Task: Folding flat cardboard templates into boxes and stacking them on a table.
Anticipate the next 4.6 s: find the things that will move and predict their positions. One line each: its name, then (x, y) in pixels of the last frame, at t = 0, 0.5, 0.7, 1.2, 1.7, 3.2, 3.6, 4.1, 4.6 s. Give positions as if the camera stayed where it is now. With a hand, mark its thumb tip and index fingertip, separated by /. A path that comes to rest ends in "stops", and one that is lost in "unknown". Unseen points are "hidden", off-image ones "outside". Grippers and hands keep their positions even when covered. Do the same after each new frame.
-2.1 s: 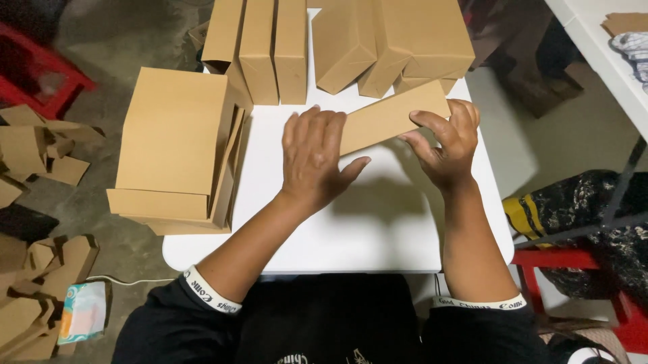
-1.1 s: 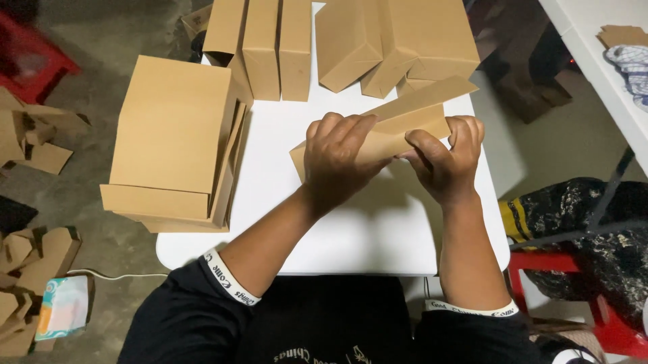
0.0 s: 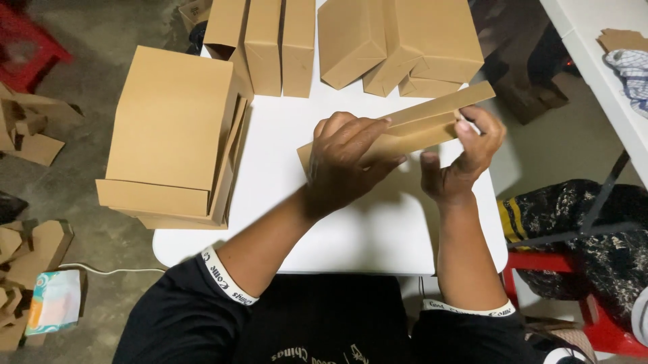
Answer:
brown cardboard box with end flap: (395, 136) (426, 114) (430, 115) (408, 121) (403, 134) (403, 140) (402, 145) (400, 135) (373, 128)
left hand: (402, 158)/(391, 123) (396, 152)/(378, 105) (399, 154)/(383, 111) (397, 151)/(389, 120) (399, 159)/(396, 132) (403, 167)/(399, 166) (408, 179)/(402, 166) (367, 133)/(369, 137) (319, 104)/(330, 118)
right hand: (425, 159)/(460, 121) (489, 129)/(473, 98) (494, 127)/(470, 83) (493, 140)/(506, 108) (435, 152)/(441, 145) (427, 178)/(424, 164) (419, 175)/(423, 163) (446, 162)/(476, 124) (434, 146)/(412, 104)

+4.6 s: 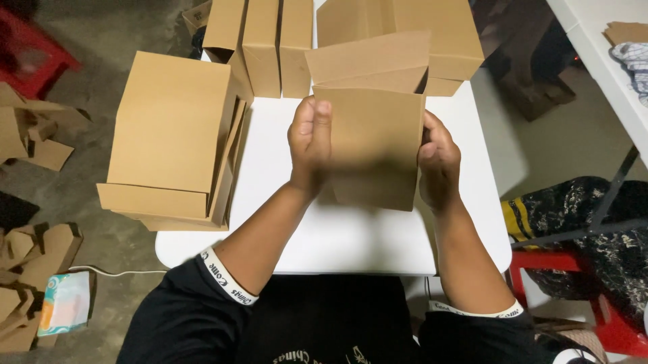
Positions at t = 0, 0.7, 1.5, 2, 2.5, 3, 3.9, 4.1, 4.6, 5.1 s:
brown cardboard box with end flap: (371, 126) (364, 157) (375, 131) (375, 128) (373, 126) (378, 129) (388, 136) (393, 136) (415, 142) (376, 120)
left hand: (316, 104)/(328, 118) (319, 101)/(337, 103) (323, 108)/(335, 103) (325, 110)/(338, 101) (319, 111)/(333, 102) (329, 120)/(343, 108) (362, 125)/(351, 125) (361, 130)/(350, 137) (398, 152)/(384, 139) (365, 110)/(358, 113)
right hand: (430, 144)/(409, 102) (414, 174)/(392, 137) (412, 155)/(420, 113) (417, 149)/(431, 123) (404, 145)/(415, 126) (417, 131)/(412, 135) (433, 134)/(426, 145) (437, 132)/(431, 143) (474, 122)/(450, 128) (409, 122)/(401, 117)

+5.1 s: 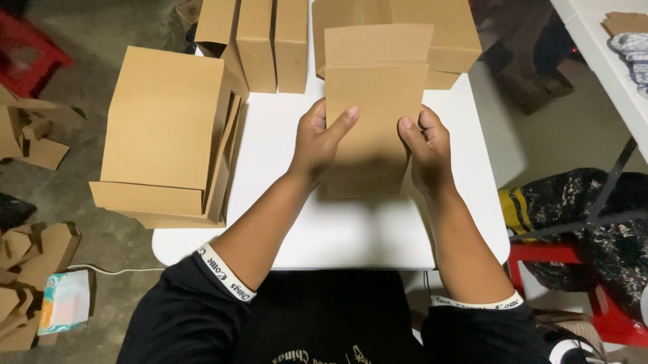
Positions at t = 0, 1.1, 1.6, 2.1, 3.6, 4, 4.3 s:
brown cardboard box with end flap: (374, 113) (382, 130) (382, 132) (404, 128) (370, 128) (377, 150) (374, 157)
left hand: (362, 103)/(355, 105) (372, 110)/(368, 115) (351, 102)/(366, 121) (387, 131)/(384, 118) (358, 104)/(359, 106) (364, 116)/(364, 122) (360, 108)/(365, 114)
right hand: (408, 115)/(399, 110) (413, 111)/(415, 121) (423, 114)/(415, 122) (453, 95)/(430, 103) (393, 123)/(393, 123) (394, 117)/(400, 111) (394, 115)/(389, 105)

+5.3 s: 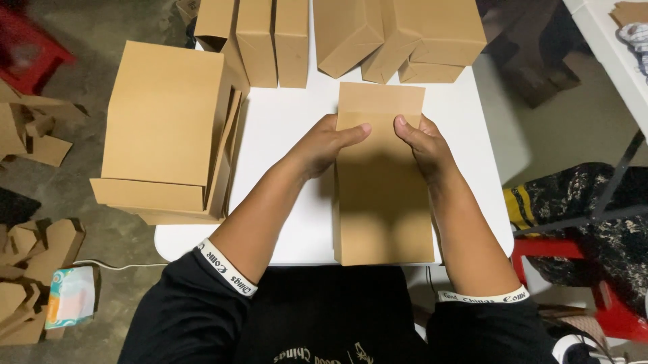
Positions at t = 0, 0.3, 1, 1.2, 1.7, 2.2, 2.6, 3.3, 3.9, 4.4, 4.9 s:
brown cardboard box with end flap: (382, 174) (377, 177) (379, 155) (379, 154) (385, 147) (394, 112) (472, 68) (403, 68) (395, 79) (385, 73) (361, 72)
left hand: (372, 125)/(379, 125) (365, 109)/(376, 120) (378, 126)/(385, 128) (375, 128)/(383, 131) (375, 123)/(383, 121) (380, 123)/(375, 105) (344, 92)/(347, 78) (352, 99)/(319, 55) (346, 95)/(299, 44) (386, 134)/(366, 97) (374, 115)/(363, 101)
right hand: (396, 117)/(386, 103) (394, 115)/(379, 109) (423, 100)/(400, 100) (417, 99)/(390, 97) (419, 100)/(393, 96) (423, 97)/(417, 86) (496, 85)/(488, 64) (500, 84)/(522, 67) (476, 94)/(491, 82) (459, 87)/(467, 93) (418, 111)/(432, 83)

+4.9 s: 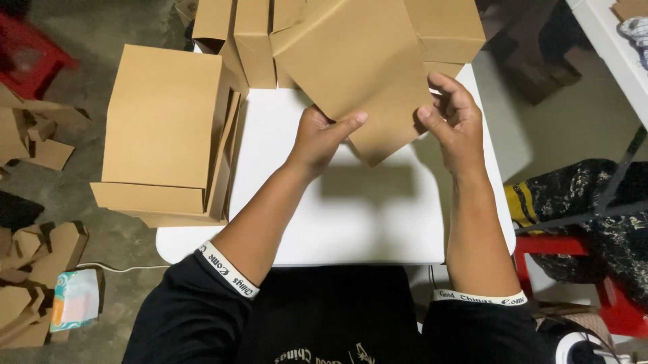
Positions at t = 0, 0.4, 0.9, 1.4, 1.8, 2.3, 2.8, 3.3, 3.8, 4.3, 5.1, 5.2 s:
brown cardboard box with end flap: (359, 73) (372, 80) (383, 85) (390, 90) (388, 91) (347, 65) (346, 64) (436, 190) (375, 159) (367, 161) (353, 80) (346, 76)
left hand: (373, 116)/(362, 101) (380, 123)/(375, 117) (382, 127)/(380, 120) (384, 129)/(383, 125) (363, 122)/(356, 125) (341, 87)/(340, 79) (370, 112)/(360, 88) (362, 110)/(400, 122) (382, 118)/(398, 132) (361, 100)/(407, 138) (337, 86)/(339, 73) (319, 77)/(332, 66)
right hand: (417, 111)/(430, 82) (392, 116)/(405, 107) (421, 106)/(410, 121) (412, 109)/(413, 111) (410, 110)/(411, 109) (438, 101)/(423, 89) (413, 111)/(399, 111) (443, 95)/(430, 101) (444, 97)/(461, 81) (414, 120)/(429, 114) (435, 98)/(429, 98) (428, 114)/(420, 106)

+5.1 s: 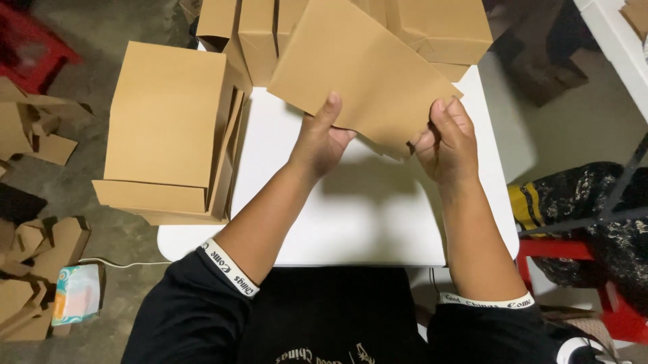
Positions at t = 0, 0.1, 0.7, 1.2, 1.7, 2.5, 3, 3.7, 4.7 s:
brown cardboard box with end flap: (356, 79) (349, 74) (348, 79) (358, 95) (346, 87) (334, 82) (348, 86) (350, 79) (363, 91)
left hand: (340, 84)/(343, 71) (322, 75)/(335, 64) (319, 76)/(328, 63) (329, 80)/(339, 70) (296, 64)/(326, 62) (287, 67)/(317, 59) (300, 77)/(321, 59) (311, 78)/(318, 58) (338, 91)/(333, 66)
right hand: (439, 97)/(434, 97) (432, 114)/(425, 106) (405, 150)/(390, 111) (361, 179)/(362, 152) (381, 168)/(385, 175) (391, 141)/(401, 143) (368, 172)/(387, 172) (364, 152)/(385, 167) (369, 150)/(375, 132)

